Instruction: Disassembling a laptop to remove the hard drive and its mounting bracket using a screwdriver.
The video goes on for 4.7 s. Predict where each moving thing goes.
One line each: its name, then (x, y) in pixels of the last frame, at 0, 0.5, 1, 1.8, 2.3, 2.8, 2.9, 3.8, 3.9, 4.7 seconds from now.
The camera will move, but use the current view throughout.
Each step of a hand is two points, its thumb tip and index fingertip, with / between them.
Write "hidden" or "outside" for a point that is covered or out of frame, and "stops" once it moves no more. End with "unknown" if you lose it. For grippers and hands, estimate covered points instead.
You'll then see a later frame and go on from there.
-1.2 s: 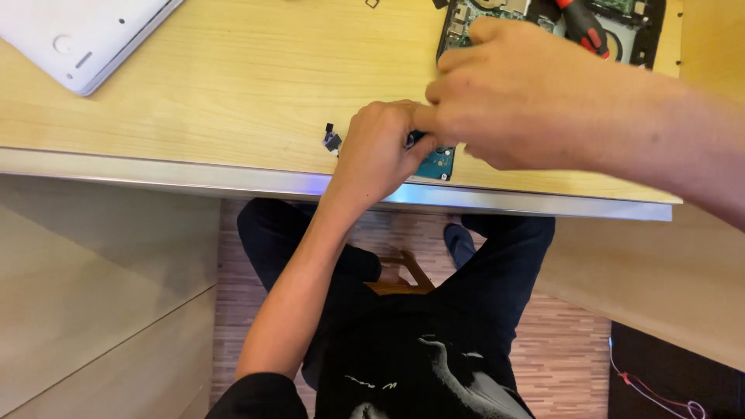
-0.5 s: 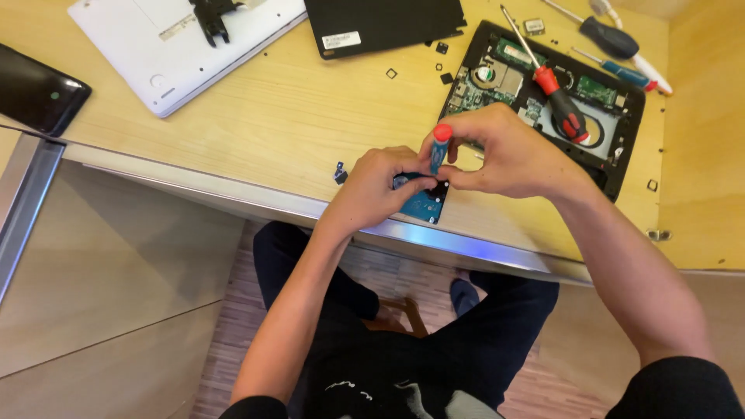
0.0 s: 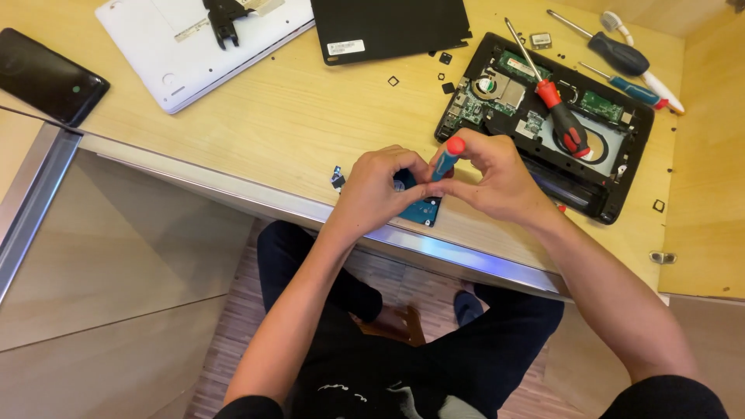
blue precision screwdriver with red cap: (446, 162) (450, 149) (483, 120) (487, 105) (496, 107) (458, 113) (458, 112) (444, 135) (436, 141) (429, 151)
left hand: (436, 192)/(432, 181) (433, 187)/(432, 177) (431, 193)/(436, 183) (371, 126)/(360, 129) (311, 102)/(323, 95) (221, 121)/(240, 114) (221, 121)/(241, 115) (398, 212)/(376, 163) (401, 213)/(376, 165) (399, 207)/(378, 158)
right hand: (424, 190)/(432, 167) (432, 179)/(431, 163) (454, 155)/(458, 129) (465, 138)/(471, 119) (472, 133)/(474, 116) (471, 137)/(459, 128) (471, 136)/(459, 127) (460, 155)/(451, 138) (457, 159)/(451, 141) (474, 138)/(462, 137)

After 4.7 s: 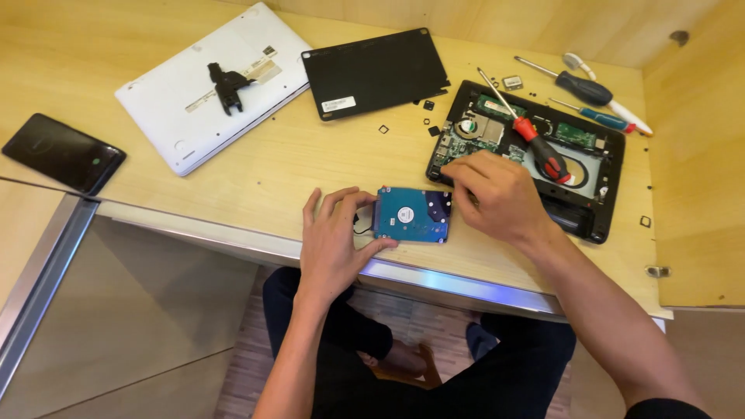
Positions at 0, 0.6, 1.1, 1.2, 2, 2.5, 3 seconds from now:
dark teal screwdriver with red cap: (603, 118) (603, 118) (599, 111) (596, 113) (635, 81) (421, 186) (416, 174)
left hand: (397, 244)/(373, 201) (407, 263)/(380, 222) (413, 253)/(385, 217) (414, 252)/(385, 216) (411, 253)/(385, 198) (409, 223)/(393, 193) (409, 222)/(391, 196)
right hand: (459, 176)/(448, 175) (636, 106)/(627, 92) (608, 117)/(605, 109) (609, 116)/(604, 113) (627, 85)/(633, 77) (410, 197)/(409, 196) (406, 187)/(411, 186)

